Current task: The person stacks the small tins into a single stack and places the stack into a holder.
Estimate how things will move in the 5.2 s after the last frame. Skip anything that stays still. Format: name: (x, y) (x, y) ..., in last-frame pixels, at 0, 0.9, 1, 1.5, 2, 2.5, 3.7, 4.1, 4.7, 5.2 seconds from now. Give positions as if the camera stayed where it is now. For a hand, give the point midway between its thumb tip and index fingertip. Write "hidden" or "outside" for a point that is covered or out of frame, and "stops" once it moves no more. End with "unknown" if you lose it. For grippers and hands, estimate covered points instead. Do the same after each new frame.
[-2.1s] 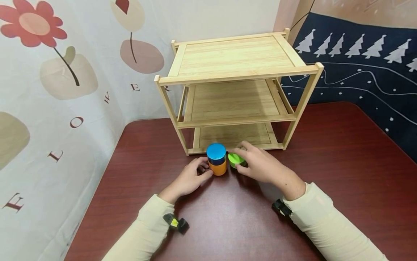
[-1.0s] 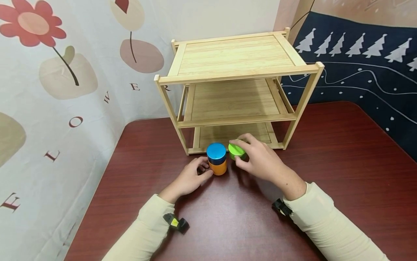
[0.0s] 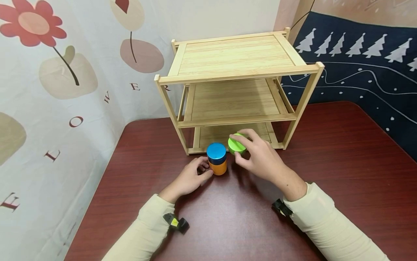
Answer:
green tin: (237, 144) (233, 142) (232, 142) (225, 142) (221, 144) (218, 145) stops
right hand: (228, 145) (225, 144) (224, 144) (217, 145) (211, 147) (208, 147) (206, 148) (206, 148) (206, 147) (210, 146)

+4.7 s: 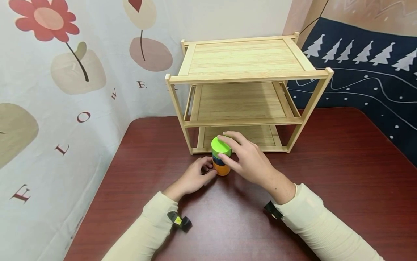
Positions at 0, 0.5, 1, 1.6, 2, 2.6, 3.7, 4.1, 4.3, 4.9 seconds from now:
right hand: (213, 147) (217, 146) (220, 145) (221, 145) (219, 150) (219, 156) (220, 159) (219, 160) (219, 161) (218, 166)

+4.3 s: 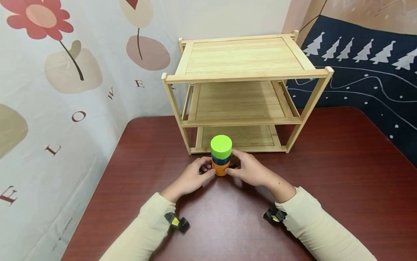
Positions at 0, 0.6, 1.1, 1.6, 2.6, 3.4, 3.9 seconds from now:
left hand: (209, 165) (207, 166) (204, 160) (204, 152) (212, 159) (214, 158) (215, 154)
right hand: (217, 161) (216, 167) (213, 168) (212, 167) (212, 168) (215, 173) (215, 174)

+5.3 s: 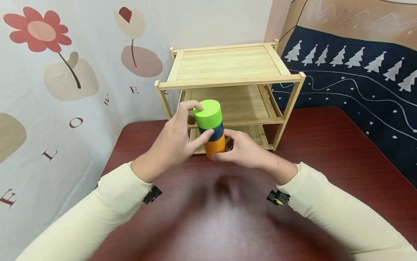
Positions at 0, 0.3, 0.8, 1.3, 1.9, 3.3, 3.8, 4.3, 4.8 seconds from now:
green tin: (208, 114) (209, 105) (213, 81) (213, 60) (215, 32) (219, 8) (221, 7) (226, 6) hidden
blue tin: (214, 132) (214, 124) (217, 103) (220, 84) (221, 60) (221, 36) (222, 35) (227, 32) hidden
orange tin: (215, 144) (216, 137) (219, 119) (222, 102) (223, 82) (226, 60) (227, 58) (229, 55) hidden
orange tin: (215, 154) (216, 147) (218, 131) (223, 117) (223, 100) (224, 78) (224, 76) (225, 74) hidden
left hand: (200, 121) (202, 110) (205, 86) (206, 64) (210, 36) (212, 19) (216, 16) (220, 15) unknown
right hand: (206, 150) (206, 142) (209, 126) (214, 112) (213, 92) (214, 69) (215, 67) (217, 65) unknown

